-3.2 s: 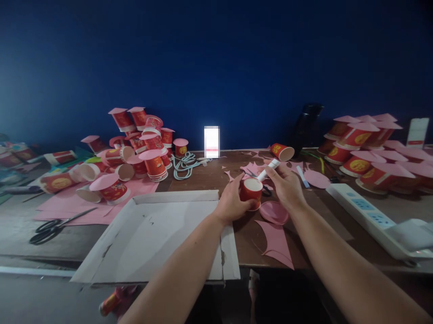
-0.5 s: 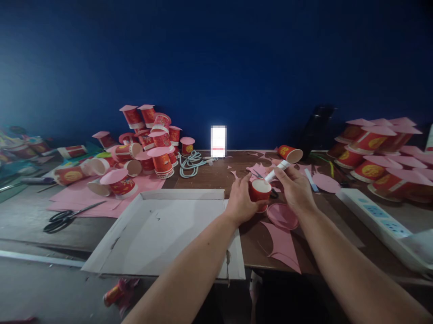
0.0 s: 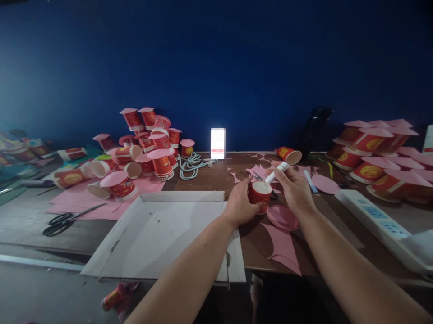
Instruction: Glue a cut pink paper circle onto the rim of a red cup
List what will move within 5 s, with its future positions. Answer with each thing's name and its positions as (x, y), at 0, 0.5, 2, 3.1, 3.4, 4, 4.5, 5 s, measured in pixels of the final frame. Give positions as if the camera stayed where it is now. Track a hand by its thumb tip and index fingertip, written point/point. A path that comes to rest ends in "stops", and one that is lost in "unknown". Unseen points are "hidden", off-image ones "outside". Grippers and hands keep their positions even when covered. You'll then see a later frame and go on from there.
white glue stick: (275, 173) (275, 174) (275, 172) (277, 173) (278, 174) (276, 175) (272, 177) (267, 179)
right hand: (276, 170)/(272, 164) (275, 170)/(272, 162) (275, 170)/(272, 162) (277, 169)/(272, 164) (277, 169)/(273, 163) (272, 174)/(269, 167) (268, 178)/(263, 170) (263, 180)/(259, 172)

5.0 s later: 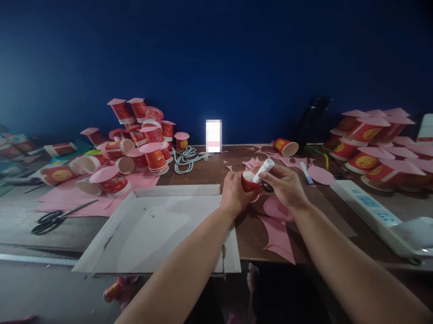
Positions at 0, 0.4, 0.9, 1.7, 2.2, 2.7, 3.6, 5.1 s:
right hand: (259, 171)/(254, 163) (258, 172)/(254, 163) (258, 172)/(253, 164) (256, 170)/(251, 163) (262, 164)/(258, 156) (256, 169)/(251, 159) (263, 165)/(257, 155) (263, 162)/(261, 153)

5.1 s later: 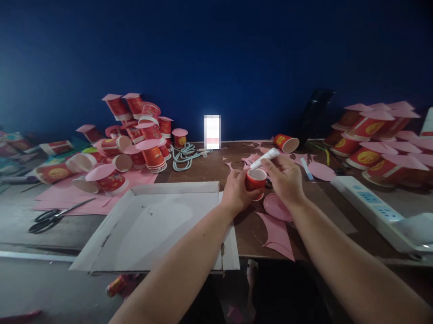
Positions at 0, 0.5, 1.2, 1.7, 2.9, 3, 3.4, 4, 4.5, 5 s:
white glue stick: (264, 159) (285, 167) (312, 179) stops
pink paper circle: (278, 206) (278, 206) (278, 206) (279, 194) (252, 162) (252, 162) (251, 166) (249, 168) stops
left hand: (263, 190)/(252, 173) (258, 186)/(245, 167) (257, 186)/(244, 170) (256, 186)/(244, 167) (233, 153)/(235, 165) (233, 152)/(235, 165) (238, 154)/(237, 169) (239, 161)/(234, 169) (241, 162)/(233, 171) (242, 162)/(233, 174)
right hand: (263, 158)/(261, 149) (283, 161)/(283, 165) (284, 207)/(272, 192) (294, 198)/(289, 197) (267, 162)/(265, 157) (267, 162)/(265, 158) (265, 161)/(262, 159) (264, 163)/(263, 165) (260, 167)/(260, 169) (258, 168)/(258, 167)

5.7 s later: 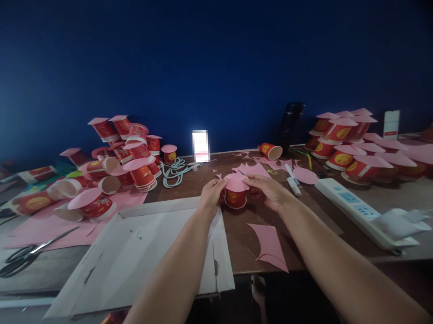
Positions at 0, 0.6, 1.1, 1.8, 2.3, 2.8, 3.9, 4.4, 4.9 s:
left hand: (230, 178)/(223, 186) (229, 178)/(223, 185) (230, 178)/(224, 184) (225, 180)/(226, 171) (225, 180)/(231, 175) stops
right hand: (243, 181)/(244, 178) (243, 182)/(244, 180) (242, 182)/(245, 181) (245, 180)/(239, 169) (245, 181)/(234, 175) stops

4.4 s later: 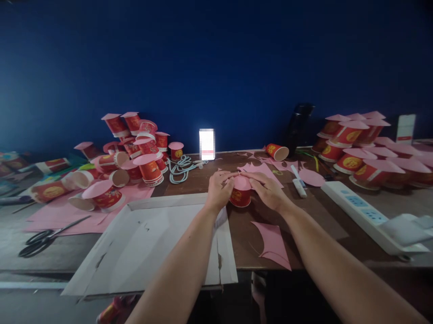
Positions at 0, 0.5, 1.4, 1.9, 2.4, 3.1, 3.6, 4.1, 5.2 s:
red paper cup: (241, 194) (241, 194) (241, 194) (241, 194) (241, 194) (241, 194) (241, 193) (238, 187) (140, 151)
pink paper circle: (242, 183) (240, 183) (241, 182) (242, 183) (243, 182) (243, 182) (243, 181) (238, 174) (135, 139)
left hand: (231, 179)/(238, 175) (238, 182)/(239, 175) (241, 185)/(239, 175) (236, 179)/(234, 166) (237, 182)/(240, 171) (237, 183)/(241, 172) (243, 199)/(227, 172) (240, 194)/(233, 181) (153, 154)/(129, 152)
right hand: (250, 179)/(240, 173) (246, 183)/(240, 173) (245, 186)/(241, 173) (251, 180)/(249, 163) (248, 181)/(242, 173) (247, 181)/(241, 173) (276, 164)/(272, 155) (268, 165)/(262, 175) (253, 176)/(253, 175)

